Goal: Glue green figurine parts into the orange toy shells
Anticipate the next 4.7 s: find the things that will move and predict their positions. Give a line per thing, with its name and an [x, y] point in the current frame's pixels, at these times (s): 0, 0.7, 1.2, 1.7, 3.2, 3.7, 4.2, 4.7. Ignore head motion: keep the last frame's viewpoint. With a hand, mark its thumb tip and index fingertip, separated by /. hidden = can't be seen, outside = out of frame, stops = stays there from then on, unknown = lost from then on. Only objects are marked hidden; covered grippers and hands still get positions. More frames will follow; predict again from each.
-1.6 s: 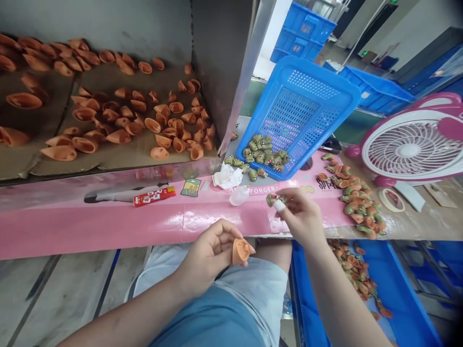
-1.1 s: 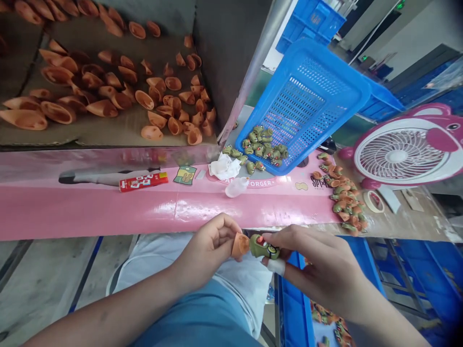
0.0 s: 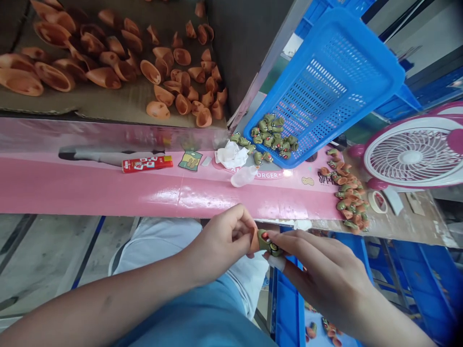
orange toy shell: [254, 241] [257, 244] [260, 251] [259, 251] [255, 246] [256, 248] [256, 248] [248, 246]
green figurine part: [268, 242] [276, 244] [277, 253] [275, 253] [272, 246] [273, 249] [273, 250] [267, 249]
left hand: [259, 236]/[256, 233] [258, 222]/[263, 247] [262, 229]/[257, 258] [261, 229]/[255, 257] [260, 228]/[254, 253] [262, 231]/[255, 257] [260, 230]/[259, 259] [256, 226]/[257, 262]
right hand: [285, 253]/[270, 240] [284, 258]/[281, 240] [281, 266]/[281, 248] [281, 267]/[278, 248] [277, 262]/[277, 244] [281, 262]/[275, 246] [276, 264]/[275, 246] [267, 261]/[269, 246]

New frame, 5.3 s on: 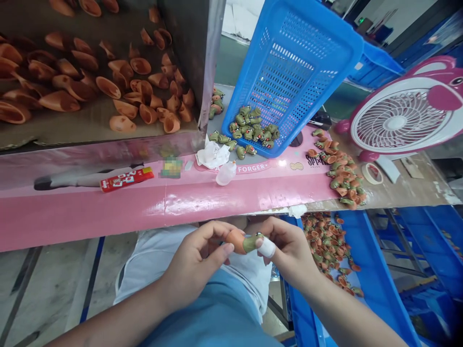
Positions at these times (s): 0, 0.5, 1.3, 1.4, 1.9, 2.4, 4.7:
orange toy shell: [234, 240] [234, 240] [233, 240] [233, 240] [233, 235] [234, 233] [301, 167]
green figurine part: [251, 242] [253, 247] [253, 244] [253, 244] [250, 242] [252, 240] [302, 174]
left hand: [234, 243]/[239, 242] [242, 249]/[238, 244] [243, 246]/[240, 245] [243, 244]/[240, 243] [243, 236]/[240, 240] [244, 235]/[241, 239] unknown
right hand: [252, 241]/[260, 245] [256, 256]/[257, 249] [255, 253]/[259, 253] [255, 253]/[259, 253] [252, 249]/[258, 250] [249, 249]/[257, 250] [244, 192]/[263, 171]

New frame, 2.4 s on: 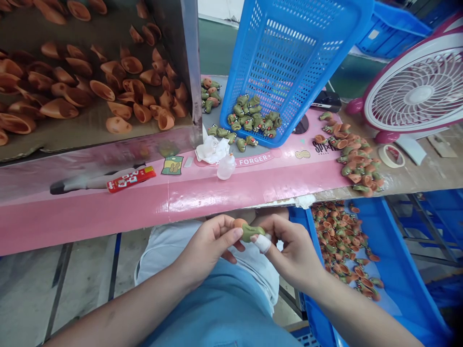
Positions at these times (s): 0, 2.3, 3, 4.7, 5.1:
orange toy shell: [239, 227] [306, 155] stops
green figurine part: [252, 232] [308, 162] stops
orange toy shell: hidden hidden [188, 191] [218, 237] [217, 237]
clear glue bottle: [226, 167] [226, 167] [245, 168] [281, 278] [281, 277]
right hand: [250, 242]/[260, 242] [245, 184]/[264, 162] [242, 177]/[245, 168] [273, 288]/[282, 250] [274, 287]/[281, 250]

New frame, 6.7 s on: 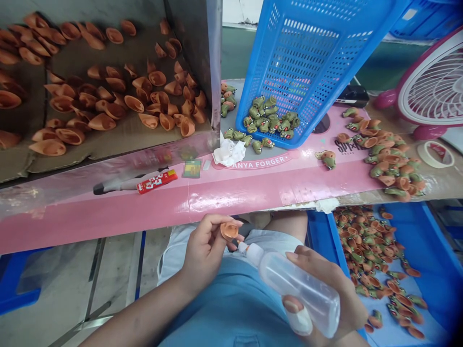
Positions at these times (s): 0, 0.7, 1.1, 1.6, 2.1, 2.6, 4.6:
clear glue bottle: [294, 285] [294, 276] [293, 275] [294, 276] [295, 277] [290, 277] [296, 277]
right hand: [289, 289]/[296, 258] [284, 283]/[298, 252] [285, 282]/[298, 250] [286, 287]/[300, 251] [288, 285]/[302, 250] [286, 287]/[294, 253] [293, 283]/[295, 251]

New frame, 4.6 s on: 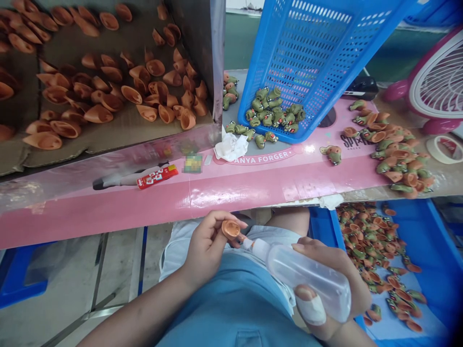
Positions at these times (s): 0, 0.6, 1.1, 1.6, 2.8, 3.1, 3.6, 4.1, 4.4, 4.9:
orange toy shell: [231, 229] [213, 215] [212, 214] [211, 212] [264, 229] [264, 229] [264, 230] [264, 231] [264, 230] [261, 228]
clear glue bottle: [304, 276] [269, 181] [238, 157] stops
green figurine part: [271, 137] [271, 137] [271, 137] [272, 133] [279, 229] stops
left hand: [233, 222]/[236, 220] [220, 212]/[217, 209] unknown
right hand: [300, 281]/[302, 248] [265, 190]/[272, 181] [236, 172]/[242, 154] [258, 142]/[263, 139] [299, 247]/[281, 224] [298, 244]/[275, 223] [300, 246]/[279, 227] [294, 242]/[273, 226] [291, 242]/[273, 226] [289, 242]/[277, 224]

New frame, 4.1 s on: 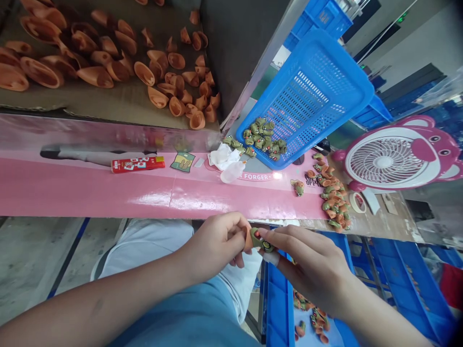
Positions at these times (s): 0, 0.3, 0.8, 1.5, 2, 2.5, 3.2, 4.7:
orange toy shell: [248, 241] [248, 240] [248, 237] [247, 238] [248, 235] [249, 238] [247, 231] [247, 232]
left hand: [250, 234]/[254, 241] [250, 233]/[252, 241] [248, 222]/[248, 245] [250, 222]/[248, 251] [250, 224]/[248, 251] [253, 228]/[252, 253] [240, 230]/[251, 233] [253, 239]/[252, 228]
right hand: [274, 253]/[261, 237] [271, 253]/[261, 237] [270, 253]/[267, 234] [269, 254]/[266, 235] [270, 252]/[268, 234] [274, 254]/[270, 237] [263, 245]/[271, 244] [261, 253]/[265, 248]

